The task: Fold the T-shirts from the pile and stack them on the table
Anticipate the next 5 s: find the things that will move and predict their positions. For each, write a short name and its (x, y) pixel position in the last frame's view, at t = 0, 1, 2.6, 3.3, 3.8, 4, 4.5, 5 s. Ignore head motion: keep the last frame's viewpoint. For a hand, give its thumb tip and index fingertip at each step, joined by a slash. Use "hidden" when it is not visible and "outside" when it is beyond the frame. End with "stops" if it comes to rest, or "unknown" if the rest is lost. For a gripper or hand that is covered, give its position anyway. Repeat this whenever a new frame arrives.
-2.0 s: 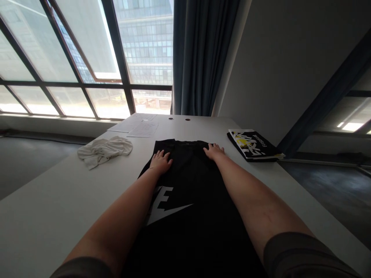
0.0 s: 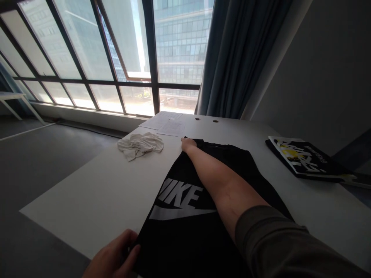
black Nike T-shirt: (206, 212) (221, 202) (225, 199) (207, 198) (208, 195) stops
left hand: (137, 241)/(137, 246) (208, 275)/(220, 241) outside outside (195, 261)/(209, 235) (193, 257)/(205, 229) (203, 188)/(201, 179) unknown
right hand: (183, 144)/(181, 141) (211, 150)/(214, 146) unknown

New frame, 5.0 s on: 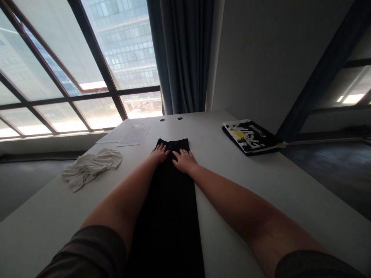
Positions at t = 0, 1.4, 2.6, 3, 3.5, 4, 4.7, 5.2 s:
black Nike T-shirt: (171, 197) (171, 197) (171, 197) (167, 201) (168, 208) (169, 204) (170, 211) (172, 218)
right hand: (173, 160)/(174, 152) (170, 158)/(171, 151) (203, 253)/(188, 232) outside/(190, 275) (199, 242)/(202, 245) (200, 234)/(196, 209) outside/(201, 251) outside/(206, 236)

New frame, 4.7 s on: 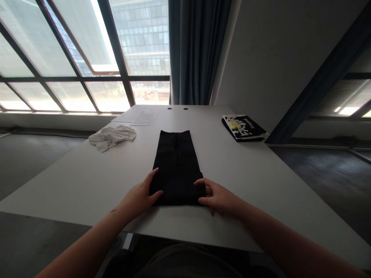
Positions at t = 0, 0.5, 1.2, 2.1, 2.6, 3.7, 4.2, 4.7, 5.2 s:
black Nike T-shirt: (176, 166) (178, 168) (178, 167) (178, 167) (178, 167) (177, 174) (176, 178) stops
left hand: (159, 192)/(156, 169) (160, 197)/(162, 171) (161, 184)/(164, 179) (158, 179)/(163, 178) (176, 185)/(179, 179) (166, 134)/(166, 132) (160, 154)/(164, 149) (169, 149)/(171, 144) (163, 176)/(169, 165)
right hand: (199, 201)/(195, 185) (204, 199)/(199, 178) (175, 183)/(168, 175) (179, 184)/(177, 176) (190, 181)/(187, 181) (189, 134)/(188, 131) (195, 152)/(188, 149) (187, 153)/(184, 145) (192, 169)/(188, 160)

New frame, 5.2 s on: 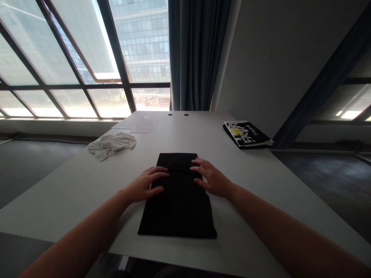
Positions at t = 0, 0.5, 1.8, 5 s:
black Nike T-shirt: (178, 192) (178, 188) (182, 187) (247, 130)
left hand: (164, 188)/(170, 176) (141, 220)/(158, 204) (163, 169)/(162, 167) (135, 151)/(133, 146)
right hand: (195, 180)/(190, 170) (210, 215)/(193, 208) (202, 170)/(202, 168) (215, 169)/(212, 170)

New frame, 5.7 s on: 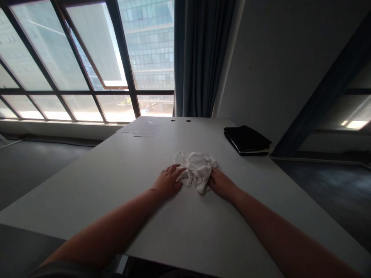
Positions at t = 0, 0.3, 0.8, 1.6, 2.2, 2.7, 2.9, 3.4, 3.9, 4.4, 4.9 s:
white T-shirt: (195, 169) (194, 168) (187, 166) (180, 167) (183, 171) (195, 180) (195, 182) (193, 181) (196, 190) (189, 189) (197, 190)
left hand: (180, 183)/(186, 171) (164, 159)/(164, 165) (138, 153)/(140, 157) (154, 156)/(151, 161) (160, 183)/(159, 180) (146, 170)/(148, 167) (150, 166)/(152, 166) (166, 176)/(169, 169) (155, 173)/(156, 172) (158, 175)/(165, 175) (166, 170)/(168, 171)
right hand: (208, 179)/(203, 172) (217, 170)/(214, 168) (238, 162)/(235, 162) (216, 170)/(213, 170) (218, 167)/(216, 168) unknown

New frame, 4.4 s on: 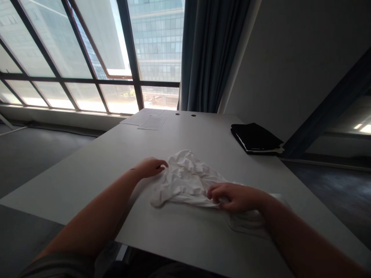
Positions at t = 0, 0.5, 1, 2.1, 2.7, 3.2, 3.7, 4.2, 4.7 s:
white T-shirt: (194, 185) (203, 187) (201, 180) (208, 182) (204, 186) (201, 189) (198, 182) (197, 182) (194, 191)
left hand: (162, 169)/(168, 169) (171, 165)/(172, 166) (168, 156)/(166, 157) (155, 150)/(155, 143) unknown
right hand: (221, 205)/(216, 206) (225, 185)/(215, 175) (220, 172)/(217, 173) unknown

